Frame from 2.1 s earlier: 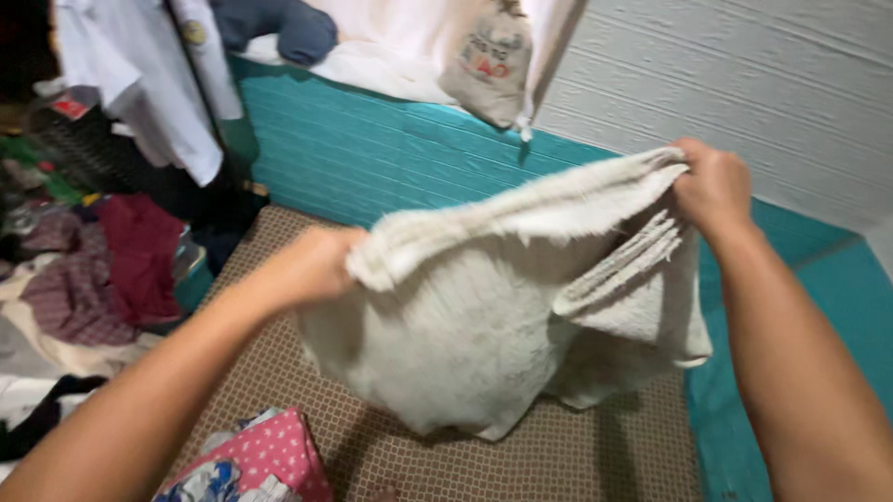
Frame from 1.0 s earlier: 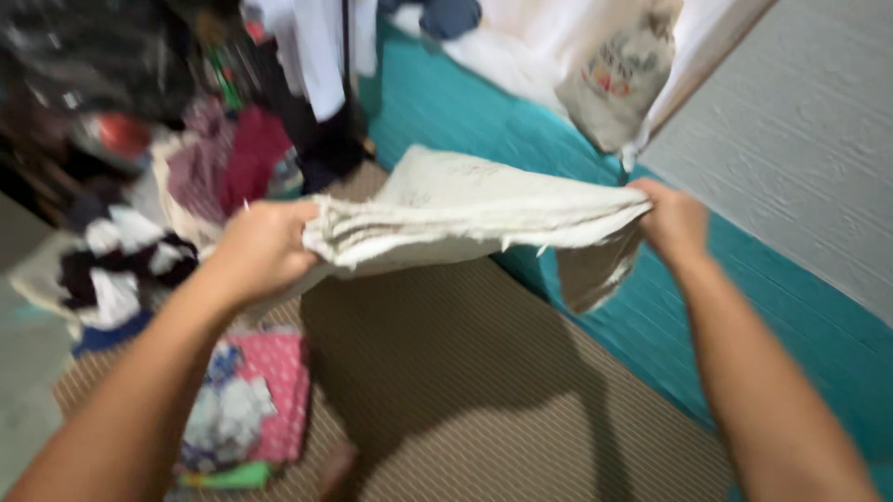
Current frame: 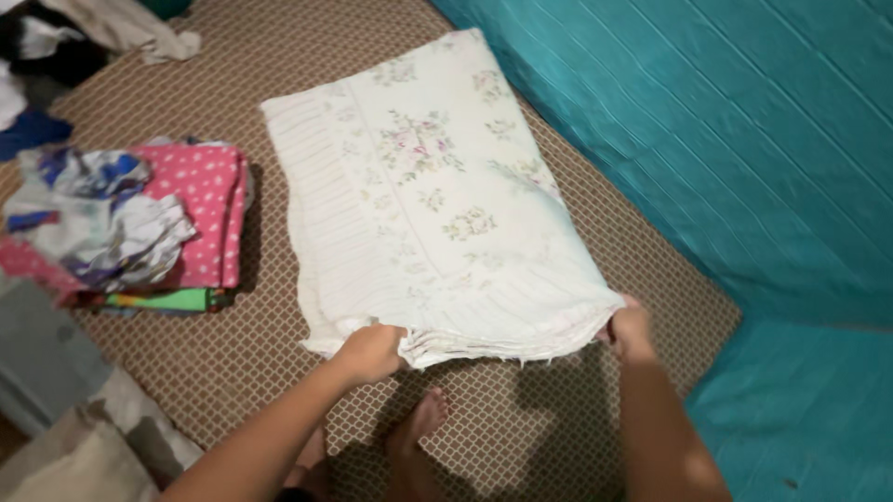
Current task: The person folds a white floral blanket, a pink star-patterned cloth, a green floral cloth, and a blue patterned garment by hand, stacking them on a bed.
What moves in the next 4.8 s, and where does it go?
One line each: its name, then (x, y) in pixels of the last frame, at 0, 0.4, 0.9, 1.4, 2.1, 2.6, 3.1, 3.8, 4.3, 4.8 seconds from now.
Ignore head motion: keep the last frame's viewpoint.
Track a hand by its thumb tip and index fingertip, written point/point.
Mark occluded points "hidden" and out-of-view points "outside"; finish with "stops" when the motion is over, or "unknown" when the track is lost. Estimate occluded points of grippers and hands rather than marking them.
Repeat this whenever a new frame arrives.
white floral blanket: (426, 209) (447, 225) (470, 259) (472, 288) (457, 264) (469, 276) (462, 269) (451, 270) (462, 268) (453, 258)
left hand: (405, 366)/(399, 347) (412, 368)/(405, 353) (441, 420)/(431, 407) (501, 458)/(504, 440) (512, 460)/(513, 450) (521, 386)/(506, 386) (467, 354)/(479, 368) (527, 442)/(514, 444) (511, 485)/(509, 467) (457, 397)/(453, 384)
right hand: (614, 302)/(603, 292) (634, 299)/(631, 290) (622, 334)/(620, 320) (642, 351)/(643, 339) (598, 410)/(612, 410) (625, 381)/(606, 371) (621, 359)/(633, 349) (623, 371)/(649, 350) (524, 443)/(547, 446) (514, 475)/(537, 462)

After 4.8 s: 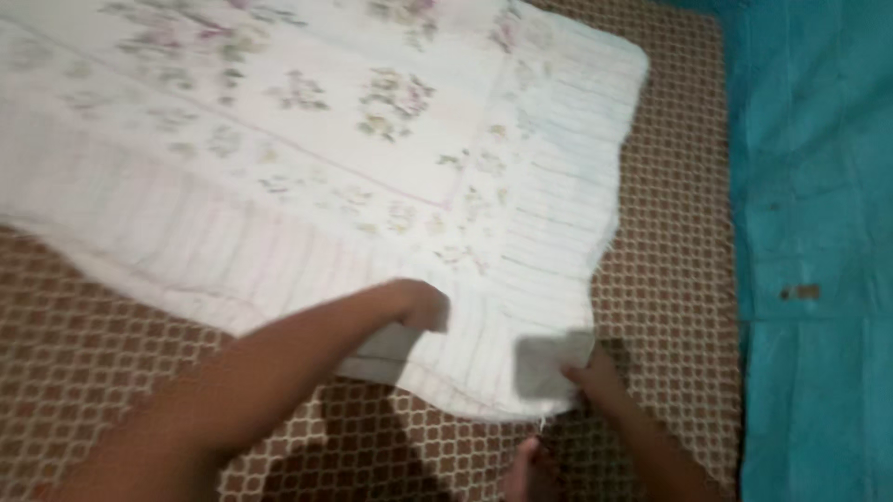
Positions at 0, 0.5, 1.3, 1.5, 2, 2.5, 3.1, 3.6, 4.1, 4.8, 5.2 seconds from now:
white floral blanket: (307, 153) (311, 169) (308, 153) (308, 153) (308, 149) (306, 149) (292, 149) (323, 145) (315, 147) (299, 139) (322, 143)
left hand: (439, 332)/(424, 321) (241, 291)/(220, 281) (149, 259)/(100, 259) (148, 243)/(147, 239) (171, 237)/(172, 241) (152, 231)/(172, 250) (132, 111)/(95, 116) (157, 217)/(138, 221) (156, 210)/(152, 208) (159, 76)/(160, 65) (274, 176)/(280, 176)
right hand: (564, 369)/(576, 336) (436, 306)/(406, 266) (342, 235)/(342, 226) (355, 221)/(344, 230) (308, 312)/(297, 288) (329, 288)/(306, 271) (373, 202)/(346, 172) (328, 314)/(324, 286) (344, 305)/(344, 301) (420, 184)/(415, 181) (409, 210)/(395, 191)

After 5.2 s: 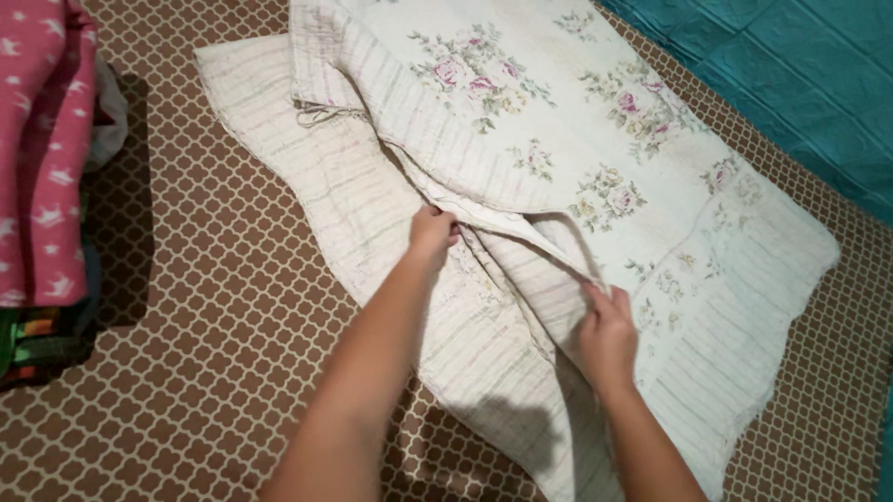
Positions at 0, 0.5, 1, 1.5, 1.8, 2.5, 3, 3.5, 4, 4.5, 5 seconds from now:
white floral blanket: (523, 209) (528, 208) (532, 213) (528, 208) (519, 209) (524, 210) (526, 203) (527, 196) (525, 199) (528, 200) (502, 189)
left hand: (453, 213)/(456, 214) (423, 202)/(415, 206) (323, 208)/(313, 210) (299, 219)/(274, 207) (269, 226)/(265, 231) (268, 210)/(236, 192) (257, 197)/(241, 198) (280, 145)/(262, 78) (262, 174)/(261, 167) (394, 179)/(409, 146) (219, 87)/(148, 28)
right hand: (594, 311)/(586, 287) (618, 316)/(613, 287) (536, 358)/(528, 325) (570, 349)/(561, 313) (601, 338)/(592, 302) (525, 365)/(519, 328) (480, 334)/(484, 298) (491, 342)/(499, 303) (475, 342)/(480, 300) (387, 250)/(395, 195) (404, 190)/(395, 132)

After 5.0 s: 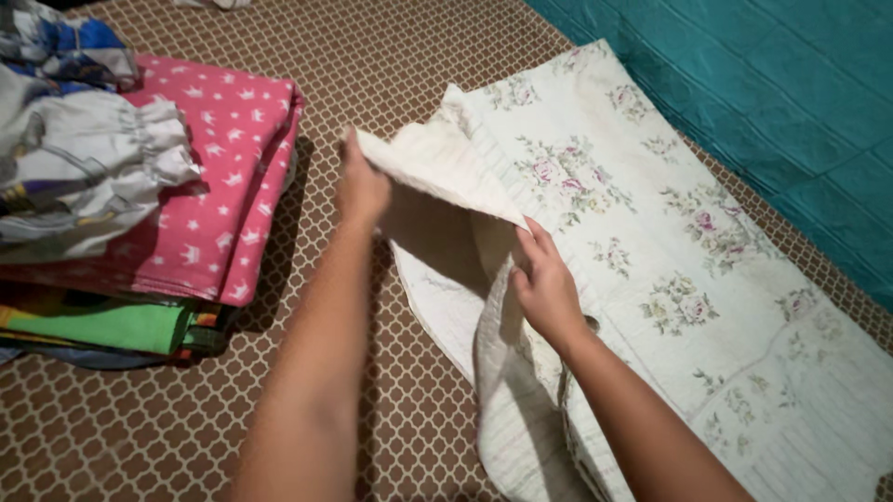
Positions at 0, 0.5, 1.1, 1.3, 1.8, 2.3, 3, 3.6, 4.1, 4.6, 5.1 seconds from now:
white floral blanket: (603, 286) (597, 284) (596, 290) (596, 294) (599, 307) (595, 319) (583, 326) (604, 326) (602, 320) stops
left hand: (379, 167)/(345, 122) (283, 112)/(296, 129) (339, 227)/(333, 237) (411, 285)/(410, 300) (424, 375)/(429, 371) (450, 388)/(452, 381) (489, 453)/(490, 438) outside outside/(564, 501) (510, 478)/(523, 474) (500, 489)/(506, 481)
right hand: (518, 272)/(519, 225) (507, 264)/(496, 257) (504, 330)/(513, 285) (504, 326)/(500, 313) (497, 374)/(483, 352) outside/(489, 453) outside outside outside outside outside

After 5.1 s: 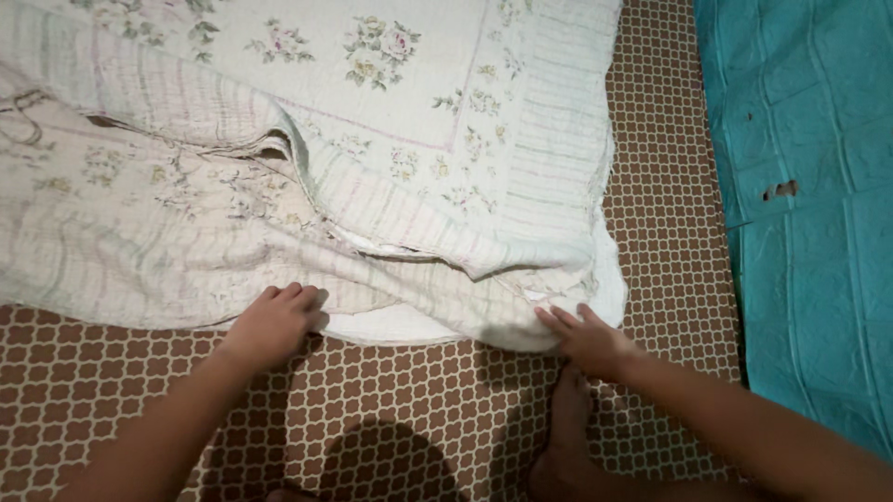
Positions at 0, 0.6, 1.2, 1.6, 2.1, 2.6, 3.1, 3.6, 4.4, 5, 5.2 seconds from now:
left hand: (308, 331)/(316, 320) (287, 317)/(294, 287) (282, 313)/(276, 297) (294, 290)/(291, 289) (287, 285)/(285, 285) (308, 173)/(295, 171) (243, 110)/(217, 86) (174, 213)/(152, 192) (151, 228)/(115, 212) (85, 181)/outside (84, 194)/(9, 184)
right hand: (583, 360)/(554, 350) (594, 343)/(566, 333) (571, 312)/(552, 307) (504, 275)/(503, 245) (547, 290)/(547, 284) (573, 329)/(559, 328) (581, 349)/(545, 327) (471, 310)/(471, 300) (344, 278)/(329, 247) (383, 257)/(362, 235) (378, 274)/(357, 257)

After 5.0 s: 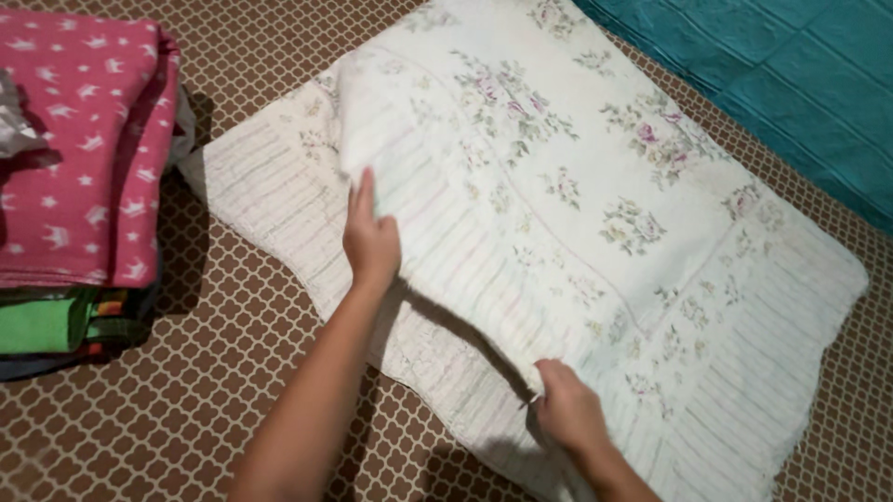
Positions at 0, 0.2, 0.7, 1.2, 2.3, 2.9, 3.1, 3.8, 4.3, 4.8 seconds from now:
white floral blanket: (537, 234) (535, 236) (525, 231) (526, 235) (518, 234) (506, 226) (509, 227) (529, 229) stops
left hand: (383, 218)/(364, 165) (367, 221)/(330, 190) (439, 147)/(444, 129) (408, 211)/(416, 196) (299, 222)/(253, 180) (341, 259)/(298, 224) (346, 260)/(334, 230) (444, 327)/(441, 302) (478, 383)/(486, 367) (460, 374)/(458, 337)
right hand: (546, 395)/(538, 364) (525, 402)/(516, 375) (514, 394)/(512, 367) (515, 399)/(516, 370) (518, 420)/(509, 397) (517, 415)/(512, 380) (540, 431)/(546, 396) (587, 490)/(619, 463) outside/(646, 485) outside

